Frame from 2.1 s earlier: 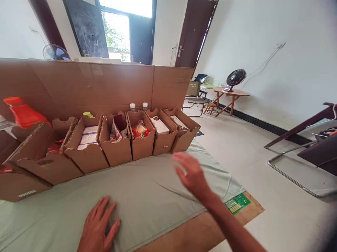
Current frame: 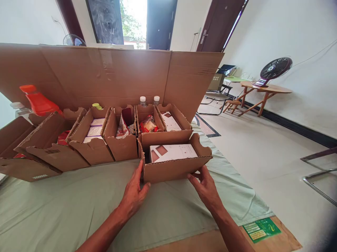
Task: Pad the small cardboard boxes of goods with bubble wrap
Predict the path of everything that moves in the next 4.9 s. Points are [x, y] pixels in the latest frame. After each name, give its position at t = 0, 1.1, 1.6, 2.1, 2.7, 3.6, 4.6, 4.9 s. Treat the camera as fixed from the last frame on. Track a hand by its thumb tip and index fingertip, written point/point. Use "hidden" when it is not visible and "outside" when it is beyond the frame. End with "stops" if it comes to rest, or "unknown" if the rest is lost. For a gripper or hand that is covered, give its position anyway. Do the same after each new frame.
long bubble wrap strip: hidden outside outside outside outside [104, 205] [105, 208] [103, 215]
left hand: [148, 181]/[144, 160] outside outside outside outside outside outside/[99, 249] outside

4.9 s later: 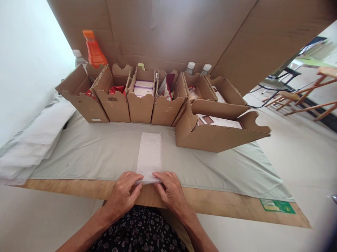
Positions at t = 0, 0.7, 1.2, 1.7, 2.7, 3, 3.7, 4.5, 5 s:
long bubble wrap strip: [149, 158] [148, 159] [148, 156] [149, 162] [154, 185] [160, 192] [211, 115] [202, 120] [197, 123]
left hand: [139, 181]/[144, 178] [139, 179]/[144, 175] [141, 170]/[143, 163] [140, 159]/[141, 157] [150, 189]/[154, 182] [154, 202]/[163, 194] [160, 169]/[164, 167] [160, 170]/[164, 169] [171, 156]/[172, 147]
right hand: [158, 180]/[151, 174] [156, 177]/[151, 173] [157, 172]/[150, 166] [154, 173]/[149, 164] [157, 193]/[157, 170] [166, 193]/[163, 186] [221, 106]/[221, 111] [196, 117]/[196, 124] [295, 121]/[283, 120]

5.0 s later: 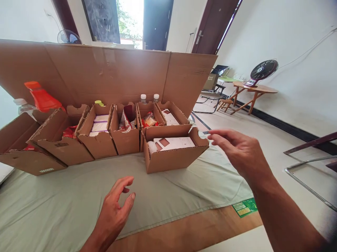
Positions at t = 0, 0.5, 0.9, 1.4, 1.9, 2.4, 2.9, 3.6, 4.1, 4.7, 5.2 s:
small cardboard box of goods: [175, 150] [175, 155] [164, 170] [155, 177] [157, 181] [192, 173] [211, 164] [204, 131] [193, 126] stops
small cardboard box of goods: [173, 115] [173, 115] [173, 115] [173, 115] [173, 115] [173, 115] [173, 115] [173, 115] [173, 115] [172, 132] [184, 196]
long bubble wrap strip: [152, 147] [149, 152] [131, 171] [122, 178] [124, 181] [172, 185] [203, 176] hidden hidden hidden hidden
white product carton: [170, 118] [170, 118] [170, 118] [170, 118] [170, 118] [170, 118] [170, 118] [170, 118] [170, 118] [172, 125] [178, 185]
left hand: [132, 192]/[133, 179] [159, 173]/[151, 154] [139, 195]/[134, 173] [130, 202]/[125, 181] [125, 211]/[123, 191] [181, 247]/[166, 199] [166, 210]/[176, 200] [155, 196]/[160, 191] [154, 196]/[160, 190] [153, 193]/[157, 184] [143, 216]/[144, 197]
right hand: [207, 136]/[203, 135] [189, 159]/[192, 150] [185, 177]/[189, 162] [177, 192]/[185, 172] [179, 203]/[183, 179] [219, 168]/[211, 156] [206, 196]/[211, 175] [205, 148]/[202, 141] [204, 142]/[204, 138] [183, 141]/[178, 141] unknown

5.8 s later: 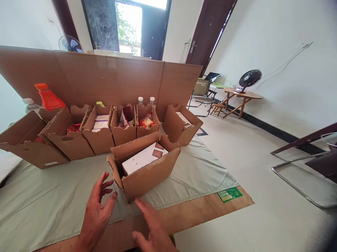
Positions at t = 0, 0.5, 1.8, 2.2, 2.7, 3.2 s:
small cardboard box of goods: [182, 126] [182, 126] [175, 123] stops
small cardboard box of goods: [145, 166] [144, 167] [134, 154] [135, 152] [136, 155] [141, 155]
white product carton: [145, 159] [147, 163] [137, 153] [136, 149] [138, 151] [133, 151]
left hand: [115, 190]/[107, 174] [124, 191]/[118, 175] [119, 174]/[113, 167] [119, 174]/[114, 166] [118, 177]/[112, 162] [123, 175]/[115, 156]
right hand: [142, 229]/[141, 202] [167, 173]/[168, 162] [179, 121]/[181, 122] [157, 163]/[156, 157] [157, 140]/[151, 137] [145, 155]/[135, 143]

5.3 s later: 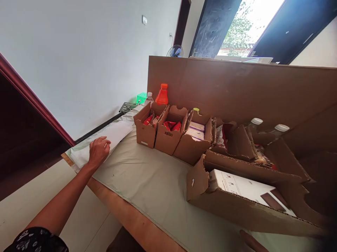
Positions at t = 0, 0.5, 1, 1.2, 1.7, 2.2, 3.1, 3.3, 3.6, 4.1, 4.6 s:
wide bubble wrap sheet: [108, 141] [111, 142] [139, 192] [144, 198] [145, 198] [149, 206] [148, 203] [148, 204] [149, 204] [154, 204] [153, 200]
left hand: [108, 144]/[111, 144] [113, 146]/[115, 147] [161, 214]/[166, 216] [167, 237]/[172, 232] [128, 220]/[132, 213] [124, 213]/[125, 212] [127, 199]/[125, 193] [127, 200]/[121, 203] [129, 196]/[126, 196] [149, 177]/[154, 167] [142, 241]/[154, 229]

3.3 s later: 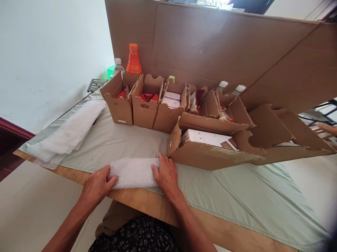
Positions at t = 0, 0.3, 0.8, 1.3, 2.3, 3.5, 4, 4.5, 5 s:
wide bubble wrap sheet: [135, 173] [135, 173] [140, 172] [138, 169] [142, 167] [143, 167] [142, 171] [146, 183] [162, 200]
left hand: [114, 175]/[107, 180] [113, 172]/[111, 172] [132, 151]/[136, 141] [132, 201]/[141, 190] [131, 176]/[132, 173] [134, 169]/[137, 167] [137, 179]/[138, 167] [147, 192]/[149, 180] [156, 214]/[162, 201]
right hand: [155, 166]/[157, 155] [157, 168]/[155, 167] [153, 188]/[151, 169] [152, 183]/[146, 180] [149, 176]/[147, 167] [148, 184]/[142, 174] [146, 178]/[143, 170] [150, 204]/[155, 170] [170, 214]/[166, 187]

